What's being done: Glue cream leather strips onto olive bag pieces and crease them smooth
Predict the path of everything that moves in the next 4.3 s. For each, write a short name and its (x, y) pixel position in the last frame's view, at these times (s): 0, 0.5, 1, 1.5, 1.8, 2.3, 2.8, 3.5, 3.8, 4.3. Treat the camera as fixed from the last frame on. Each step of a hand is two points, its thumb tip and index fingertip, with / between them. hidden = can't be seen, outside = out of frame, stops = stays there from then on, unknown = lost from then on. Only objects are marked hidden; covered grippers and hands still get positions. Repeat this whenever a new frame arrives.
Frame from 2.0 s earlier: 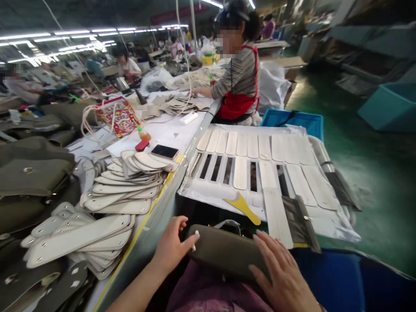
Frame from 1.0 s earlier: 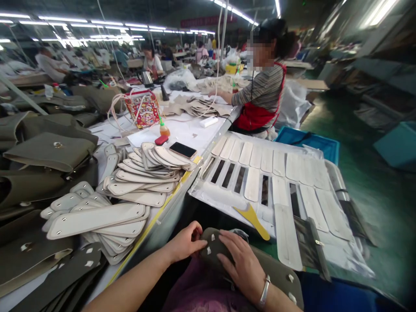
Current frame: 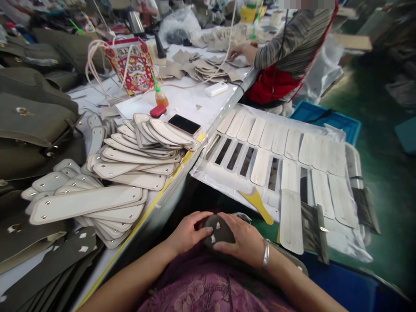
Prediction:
olive handbag with wrapped handle: (250, 251) (248, 259) (251, 255) (253, 261) (254, 261) (256, 259) (256, 248) (247, 249) (250, 251) (248, 256)
left hand: (212, 231)/(214, 217) (209, 261)/(211, 217) (210, 254)/(211, 216) (211, 262)/(215, 217) (214, 258)/(216, 216) (209, 258)/(215, 217) (218, 224)/(220, 217) (212, 259)/(207, 215) (208, 230)/(210, 217) (217, 230)/(217, 222)
right hand: (214, 247)/(215, 219) (213, 242)/(216, 221) (212, 243)/(216, 221) (225, 252)/(225, 220) (225, 249)/(224, 219) (215, 251)/(221, 223) (219, 239)/(220, 219) (216, 226)/(220, 221) (213, 225)/(219, 222) (246, 276)/(253, 238)

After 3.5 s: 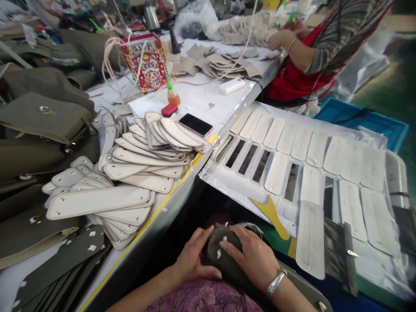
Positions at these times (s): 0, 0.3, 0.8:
left hand: (219, 280)/(215, 226) (215, 244)/(219, 229) (226, 247)/(226, 236)
right hand: (225, 241)/(229, 234) (221, 238)/(227, 235) (257, 302)/(267, 260)

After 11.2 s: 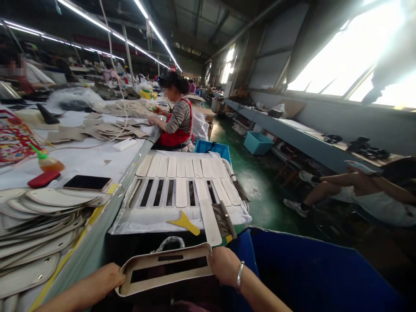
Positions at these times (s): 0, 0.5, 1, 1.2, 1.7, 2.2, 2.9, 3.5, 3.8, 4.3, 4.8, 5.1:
olive handbag with wrapped handle: (168, 272) (165, 290) outside outside outside outside (156, 310) (149, 303) (150, 292) (157, 284) (173, 266) (172, 269)
cream strip with olive zip pocket: (216, 223) (212, 216) (193, 215) (182, 237) (172, 244) (173, 252) (159, 272) (156, 280) (154, 276) (156, 269) (179, 262) (177, 263)
right hand: (209, 262)/(215, 274) (211, 213)/(212, 214) (212, 217)/(200, 216) (207, 256)/(212, 201) (193, 235)/(190, 211) (201, 257)/(190, 229) (181, 277)/(164, 263) (184, 290)/(162, 270) (182, 288)/(159, 268) (181, 289)/(160, 266) (195, 247)/(188, 238) (213, 248)/(210, 234)

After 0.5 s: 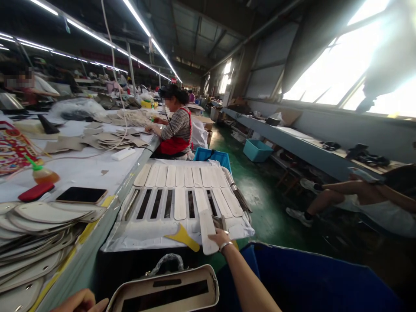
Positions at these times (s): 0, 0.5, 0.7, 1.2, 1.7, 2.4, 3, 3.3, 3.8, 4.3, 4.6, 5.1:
olive handbag with wrapped handle: outside outside outside outside outside outside outside outside outside (167, 298) (166, 300) (167, 292)
cream strip with olive zip pocket: (212, 231) (190, 241) (177, 267) (165, 274) (168, 281) (151, 305) outside (145, 310) (148, 301) (174, 291) (172, 292) (172, 288)
right hand: (210, 227)/(211, 229) (211, 242)/(197, 239) (205, 289)/(211, 221) (190, 259)/(187, 230) (199, 283)/(188, 250) (176, 308)/(157, 292) outside/(154, 300) outside/(152, 297) outside/(153, 294) (192, 271)/(185, 259) (213, 271)/(209, 252) (211, 283)/(203, 260)

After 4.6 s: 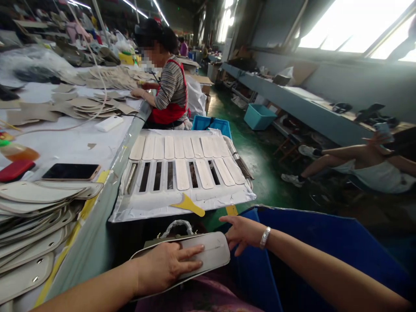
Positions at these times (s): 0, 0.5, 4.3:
left hand: (182, 274)/(202, 265) (187, 281)/(205, 263) (192, 286)/(203, 274)
right hand: (225, 236)/(219, 219) (224, 246)/(213, 226) unknown

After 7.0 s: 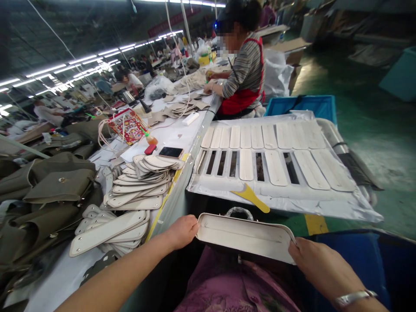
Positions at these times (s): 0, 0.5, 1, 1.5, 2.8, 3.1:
olive handbag with wrapped handle: (244, 251) (245, 252) (247, 250) (236, 250) stops
cream strip with olive zip pocket: (244, 239) (246, 238) (247, 237) (235, 238) stops

